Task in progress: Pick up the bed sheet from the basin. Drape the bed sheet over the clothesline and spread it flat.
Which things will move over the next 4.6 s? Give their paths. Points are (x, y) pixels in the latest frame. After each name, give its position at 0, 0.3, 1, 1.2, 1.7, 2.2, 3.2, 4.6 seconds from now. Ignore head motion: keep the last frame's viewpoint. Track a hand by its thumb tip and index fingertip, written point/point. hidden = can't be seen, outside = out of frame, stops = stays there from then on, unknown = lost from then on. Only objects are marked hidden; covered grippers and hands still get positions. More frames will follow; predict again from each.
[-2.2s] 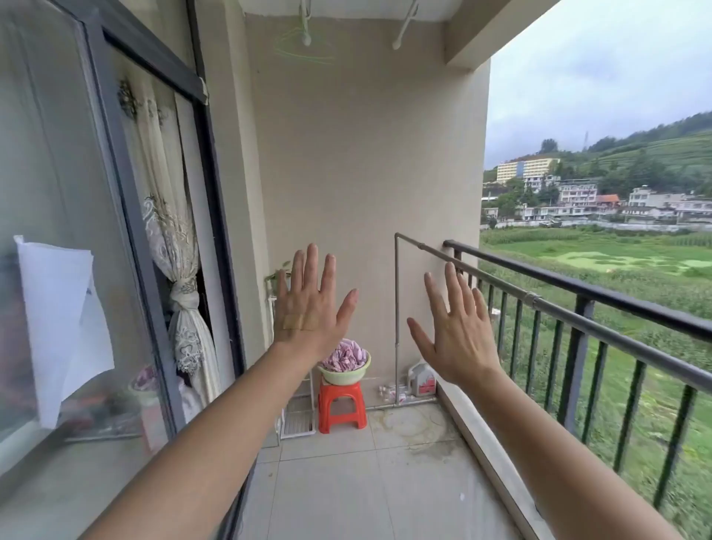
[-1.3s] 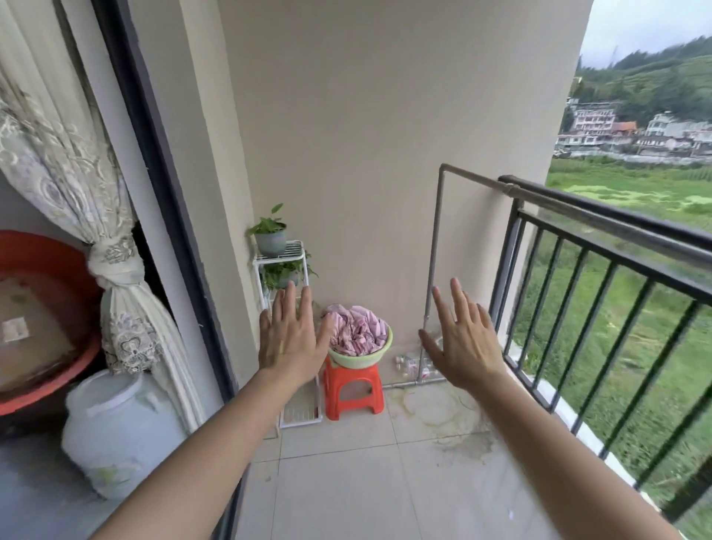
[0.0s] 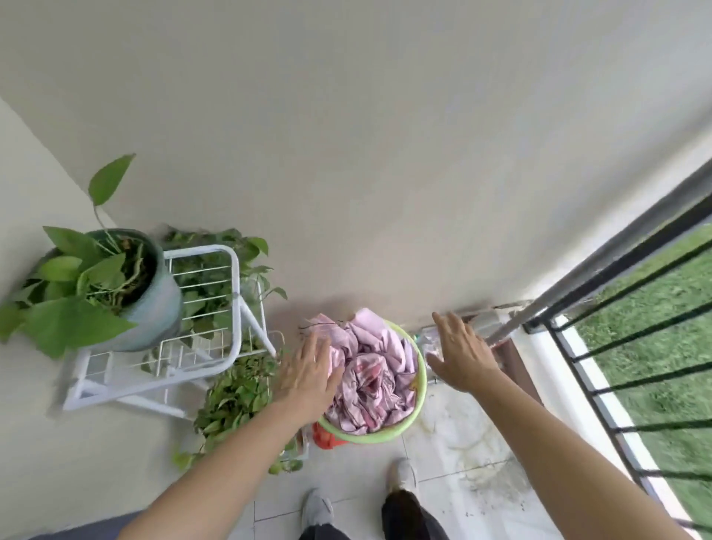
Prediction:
pink patterned bed sheet: (367, 373) (367, 373) (360, 363) (363, 356) (384, 349) (431, 294) (523, 208) (590, 198)
left hand: (341, 359)/(325, 331) (351, 377)/(336, 367) (352, 391)/(350, 386) (350, 380)/(352, 367) (357, 290)/(367, 279) (411, 238)/(394, 166) outside outside
right hand: (426, 350)/(439, 309) (402, 355)/(398, 332) (388, 388)/(387, 360) (392, 380)/(393, 366) (398, 337)/(405, 315) (540, 116)/(550, 118) (541, 264)/(544, 204) (705, 143)/(709, 144)

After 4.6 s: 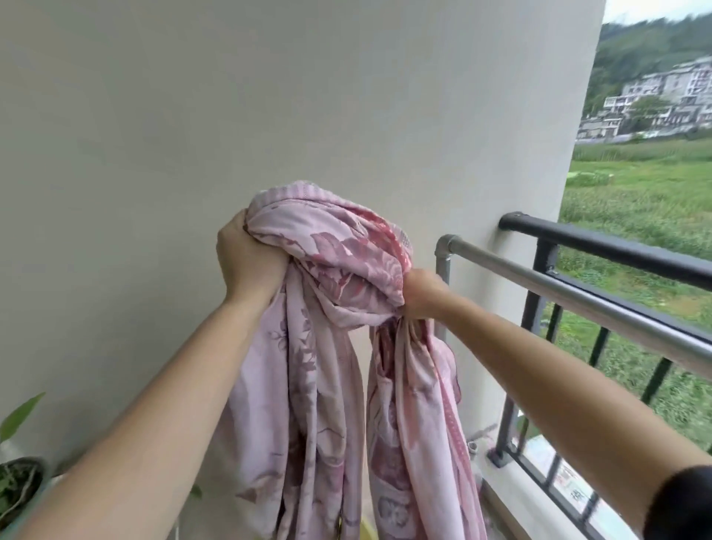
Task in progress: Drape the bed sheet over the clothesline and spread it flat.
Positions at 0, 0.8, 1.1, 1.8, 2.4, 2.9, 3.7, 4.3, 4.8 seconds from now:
pink patterned bed sheet: (332, 345) (351, 242) (400, 214) (532, 312) (701, 483) hidden hidden hidden hidden
left hand: (277, 226)/(279, 225) (314, 224)/(309, 224) (373, 210)/(367, 208) (509, 259)/(502, 239) outside/(682, 285) unknown
right hand: (390, 300)/(401, 297) (453, 186)/(450, 169) (529, 144)/(533, 144) outside outside unknown

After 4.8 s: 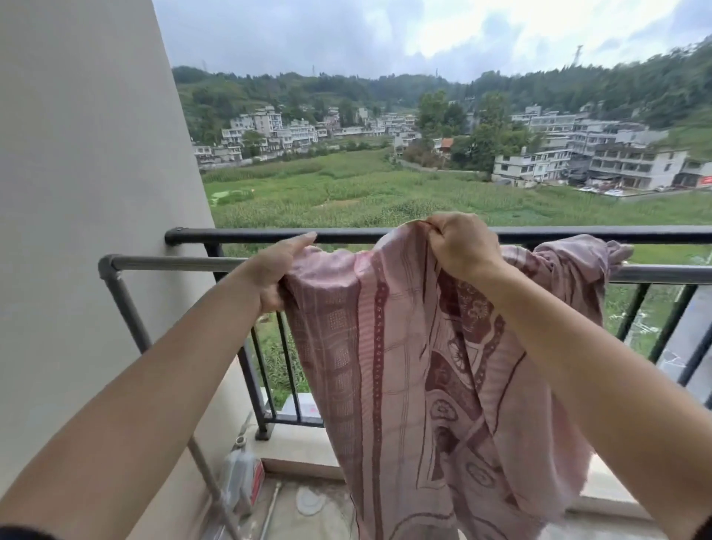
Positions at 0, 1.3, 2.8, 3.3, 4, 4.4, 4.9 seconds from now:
pink patterned bed sheet: (434, 379) (288, 344) (258, 357) (294, 382) (381, 385) (445, 399) (457, 381)
left hand: (313, 237)/(331, 261) (157, 207)/(170, 211) (81, 254)/(85, 271) (134, 238)/(138, 243) (432, 260)/(415, 270) (581, 236)/(551, 236) (554, 207)/(551, 223)
right hand: (424, 220)/(429, 239) (211, 257)/(217, 262) (124, 267)/(162, 279) (227, 268)/(265, 274) (594, 284)/(629, 286) (583, 324)/(548, 340) (571, 319)/(545, 324)

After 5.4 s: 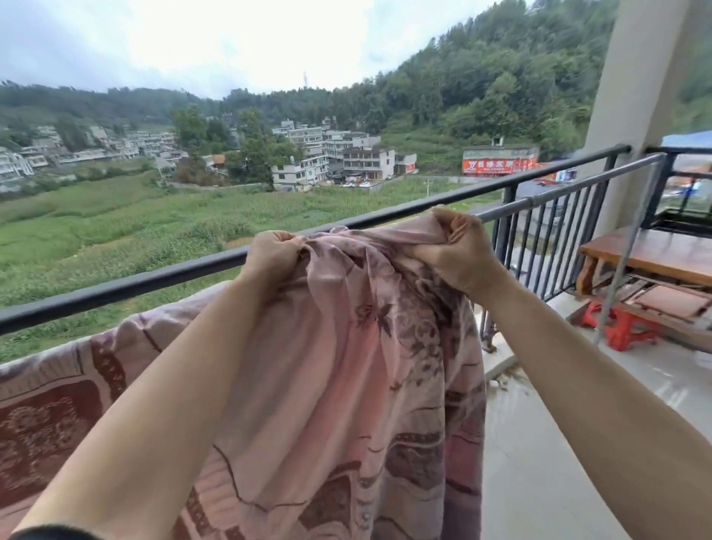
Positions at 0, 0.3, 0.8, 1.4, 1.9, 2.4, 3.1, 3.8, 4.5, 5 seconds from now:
pink patterned bed sheet: (306, 401) (291, 414) (287, 397) (282, 378) (301, 387) (307, 389) (364, 357) (406, 334) (424, 305) (474, 297)
left hand: (303, 240)/(306, 253) (307, 241)/(313, 252) (290, 235)/(295, 248) (263, 225)/(273, 236) (296, 228)/(298, 251) (286, 241)/(278, 268) (315, 228)/(295, 274) (434, 212)/(413, 238) (429, 216)/(413, 248) (487, 259)/(483, 260)
right hand: (396, 249)/(419, 246) (361, 329)/(353, 348) (437, 204)/(422, 217) (414, 176)/(404, 196) (407, 252)/(421, 274) (471, 217)/(462, 234) (495, 153)/(496, 177) (470, 241)/(453, 257) (442, 245)/(439, 255) (473, 259)/(460, 268)

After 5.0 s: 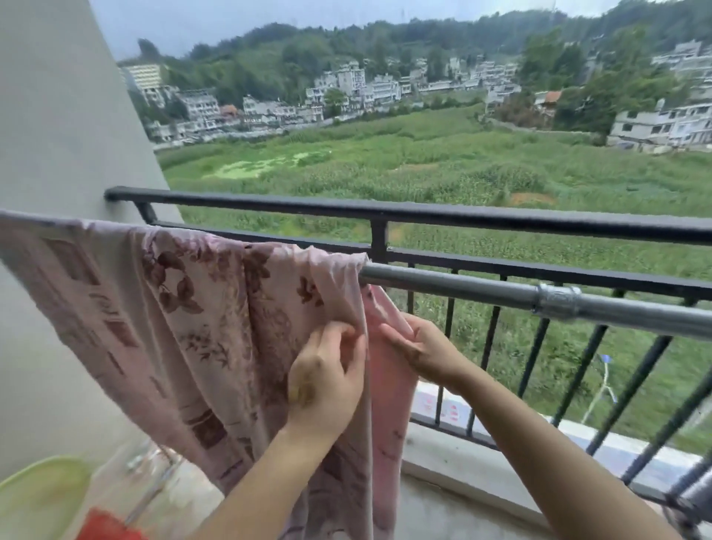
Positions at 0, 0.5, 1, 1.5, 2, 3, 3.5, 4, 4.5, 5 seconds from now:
pink patterned bed sheet: (234, 362) (221, 392) (272, 492) (308, 402) (286, 319) (137, 296) (161, 308) (196, 291) (221, 300) (185, 278)
left hand: (369, 340)/(351, 335) (320, 324)/(325, 335) (262, 273)/(270, 299) (273, 162)/(255, 176) (163, 156)/(154, 191) (181, 270)/(173, 264) (101, 149)/(106, 146) (68, 105)/(69, 114) (175, 239)/(131, 211) (42, 172)/(50, 170)
right hand: (376, 328)/(373, 330) (410, 327)/(412, 346) (448, 364)/(455, 347) (406, 208)/(424, 225) (298, 117)/(299, 116) (176, 216)/(192, 232) (181, 208)/(191, 215) (193, 122)/(197, 147) (285, 214)/(309, 195) (218, 139)/(221, 153)

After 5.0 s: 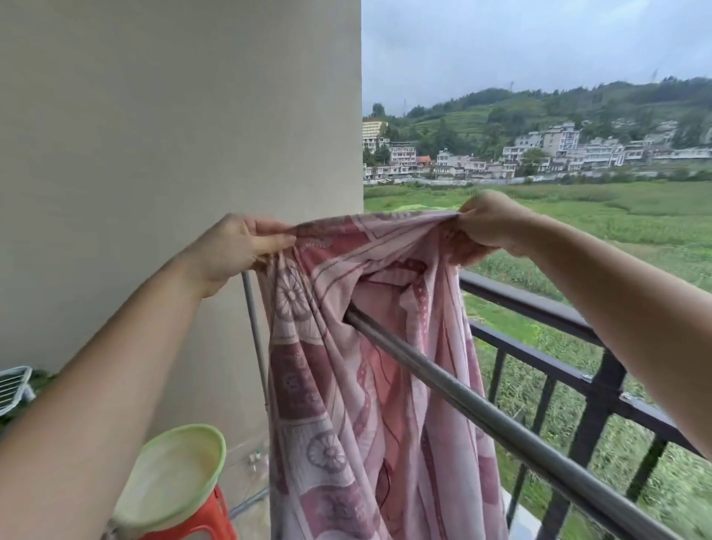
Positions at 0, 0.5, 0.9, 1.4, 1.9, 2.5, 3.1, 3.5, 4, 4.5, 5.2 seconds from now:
pink patterned bed sheet: (373, 379) (312, 382) (306, 361) (335, 342) (383, 358) (393, 379) (350, 414) (395, 517) outside outside outside
left hand: (295, 242)/(301, 239) (307, 326)/(286, 335) (318, 326)/(295, 326) (215, 231)/(224, 236) (283, 244)/(287, 275) (273, 264)/(273, 245) (233, 197)/(231, 201) (342, 249)/(321, 253) (419, 405)/(344, 347) (524, 473)/(522, 461) unknown
right hand: (455, 227)/(452, 243) (368, 306)/(364, 275) (356, 307)/(361, 317) (402, 176)/(407, 179) (472, 187)/(474, 204) (405, 190)/(417, 196) (431, 264)/(426, 212) (385, 380)/(409, 322) (530, 311)/(496, 308) outside/(555, 390) unknown

